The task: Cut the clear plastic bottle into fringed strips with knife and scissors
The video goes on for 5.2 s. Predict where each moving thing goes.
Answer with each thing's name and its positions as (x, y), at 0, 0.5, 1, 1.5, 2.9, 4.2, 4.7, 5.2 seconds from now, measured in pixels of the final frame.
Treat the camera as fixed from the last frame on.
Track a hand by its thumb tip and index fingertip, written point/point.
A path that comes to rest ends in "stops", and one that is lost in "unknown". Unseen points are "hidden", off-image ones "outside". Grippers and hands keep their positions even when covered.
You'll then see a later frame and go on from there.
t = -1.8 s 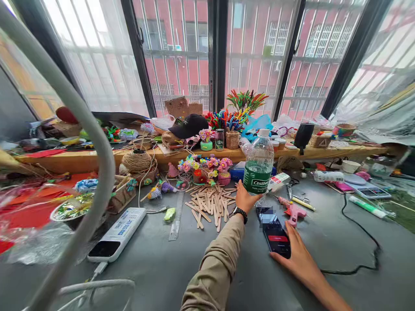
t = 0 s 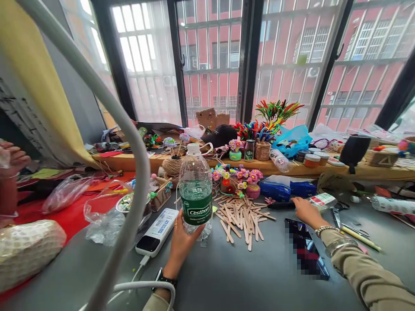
large clear plastic bottle: (196, 194) (189, 192) (194, 195) (211, 201) (233, 222) (233, 223) (236, 224) (235, 209)
black utility knife: (281, 206) (274, 204) (288, 209) (313, 217) (294, 249) (288, 255) (289, 255) (296, 253)
green bottle label: (196, 206) (192, 207) (196, 204) (214, 211) (233, 223) (232, 223) (235, 221) (236, 213)
left hand: (200, 223)/(182, 207) (201, 226)/(183, 212) (203, 230)/(188, 213) (217, 247)/(211, 225) (228, 262)/(227, 240) (227, 264)/(228, 246) (229, 260)/(231, 244) (241, 251)/(218, 229)
right hand: (289, 205)/(289, 199) (274, 205)/(273, 200) (276, 199)/(275, 193) (317, 213)/(311, 211) (295, 250)/(288, 246) (288, 252)/(280, 256) (289, 255)/(283, 258) (299, 265)/(291, 258)

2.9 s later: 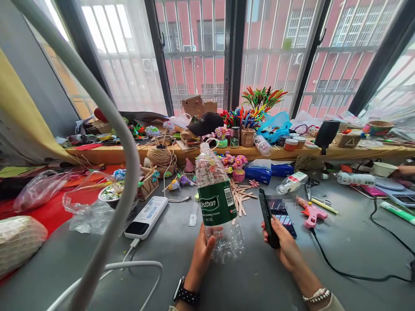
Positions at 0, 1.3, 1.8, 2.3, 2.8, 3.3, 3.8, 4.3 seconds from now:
large clear plastic bottle: (217, 203) (217, 204) (220, 204) (219, 192) (225, 196) (222, 206) (219, 214) (217, 217)
black utility knife: (268, 219) (263, 224) (264, 224) (269, 222) (266, 221) (268, 221) (263, 227) (256, 248)
green bottle label: (217, 204) (217, 204) (219, 202) (220, 196) (225, 198) (221, 201) (221, 208) (222, 208)
left hand: (211, 236)/(213, 219) (211, 237)/(214, 224) (212, 234)/(216, 222) (223, 226)/(204, 211) (229, 224)/(212, 211) (223, 233)/(202, 216) (219, 235)/(200, 210) (213, 241)/(195, 219)
right hand: (270, 220)/(265, 218) (263, 223)/(258, 227) (264, 224)/(260, 228) (271, 231)/(266, 227) (269, 227)/(270, 233) (272, 231)/(272, 231) (263, 237)/(266, 248) (251, 244)/(252, 256)

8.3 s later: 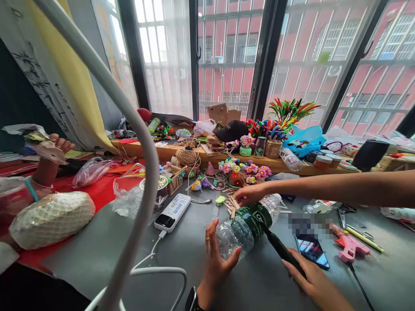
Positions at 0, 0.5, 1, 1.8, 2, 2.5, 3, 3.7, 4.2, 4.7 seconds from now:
large clear plastic bottle: (248, 225) (249, 228) (251, 227) (251, 227) (251, 226) (251, 226) (249, 225) (223, 197) (249, 206) (258, 205)
black utility knife: (283, 251) (277, 248) (275, 244) (268, 235) (267, 232) (268, 230) (267, 217) (266, 227) (280, 243) (280, 243)
green bottle label: (254, 219) (253, 221) (253, 221) (253, 221) (252, 220) (252, 222) (251, 219) (223, 191) (249, 202) (258, 211)
left hand: (233, 246)/(218, 222) (234, 256)/(226, 229) (249, 240)/(235, 214) (249, 243)/(234, 214) (249, 241)/(236, 210) (250, 242)/(236, 211) (251, 240)/(234, 212) (203, 211)/(227, 215) (225, 219)/(247, 216) (254, 227)/(241, 196)
right hand: (291, 268)/(284, 262) (278, 256)/(271, 246) (277, 252)/(272, 245) (273, 245)/(265, 232) (273, 245)/(262, 222) (268, 237)/(263, 217) (268, 223)/(265, 225) (274, 238)/(269, 226) (274, 206)/(268, 188) (260, 213)/(272, 188)

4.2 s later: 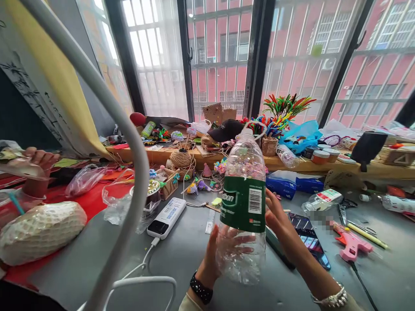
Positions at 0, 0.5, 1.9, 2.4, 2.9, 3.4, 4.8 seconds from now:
large clear plastic bottle: (243, 207) (252, 207) (246, 211) (245, 215) (242, 214) (243, 215) (242, 202)
green bottle label: (243, 204) (252, 213) (246, 214) (245, 218) (242, 215) stops
left hand: (217, 223)/(242, 218) (246, 231)/(234, 197) (228, 218)/(239, 204) (224, 217)/(241, 206) (223, 215)/(239, 213) (225, 215)/(237, 210) (238, 219)/(230, 197)
right hand: (267, 208)/(262, 188) (252, 215)/(265, 188) (256, 229)/(266, 199) (260, 230)/(265, 205) (259, 226)/(261, 203) (264, 221)/(259, 205) (263, 215)/(255, 217)

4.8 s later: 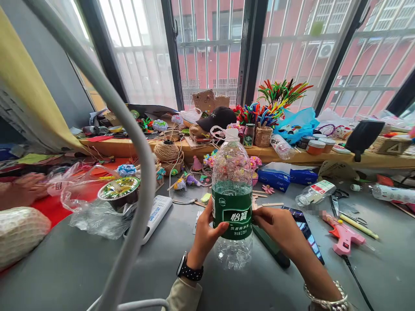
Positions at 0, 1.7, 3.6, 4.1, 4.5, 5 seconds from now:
large clear plastic bottle: (232, 200) (212, 219) hidden (244, 189) (242, 190) (238, 191)
green bottle label: (232, 213) (238, 201) (261, 244) (283, 295) (231, 252) (238, 280)
left hand: (227, 220)/(219, 194) (191, 210)/(226, 208) (271, 285)/(268, 301) outside/(269, 298) (210, 246)/(210, 249) (218, 247)/(212, 255)
right hand: (256, 215)/(246, 217) (268, 203)/(259, 201) unknown

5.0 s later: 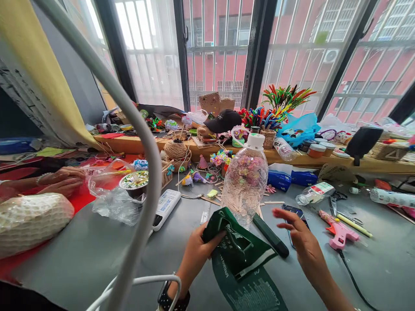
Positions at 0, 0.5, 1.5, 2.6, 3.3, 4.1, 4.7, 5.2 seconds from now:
large clear plastic bottle: (245, 182) (245, 182) (245, 182) (245, 182) (245, 182) (245, 182) (258, 209) (252, 199)
green bottle label: (243, 259) (255, 250) (259, 239) (252, 274) (226, 260) (197, 191) stops
left hand: (226, 232)/(220, 240) (237, 246)/(231, 232) (253, 241)/(255, 226) (237, 231)/(241, 236) (221, 234)/(218, 238) (224, 218)/(215, 191) (228, 233)/(244, 210) (251, 249)/(230, 206)
right hand: (291, 229)/(274, 211) (291, 230)/(292, 243) (276, 241)/(276, 244) (272, 258)/(258, 258) (258, 258)/(254, 257) (253, 228)/(259, 209) (283, 204)/(246, 203) (276, 221)/(263, 197)

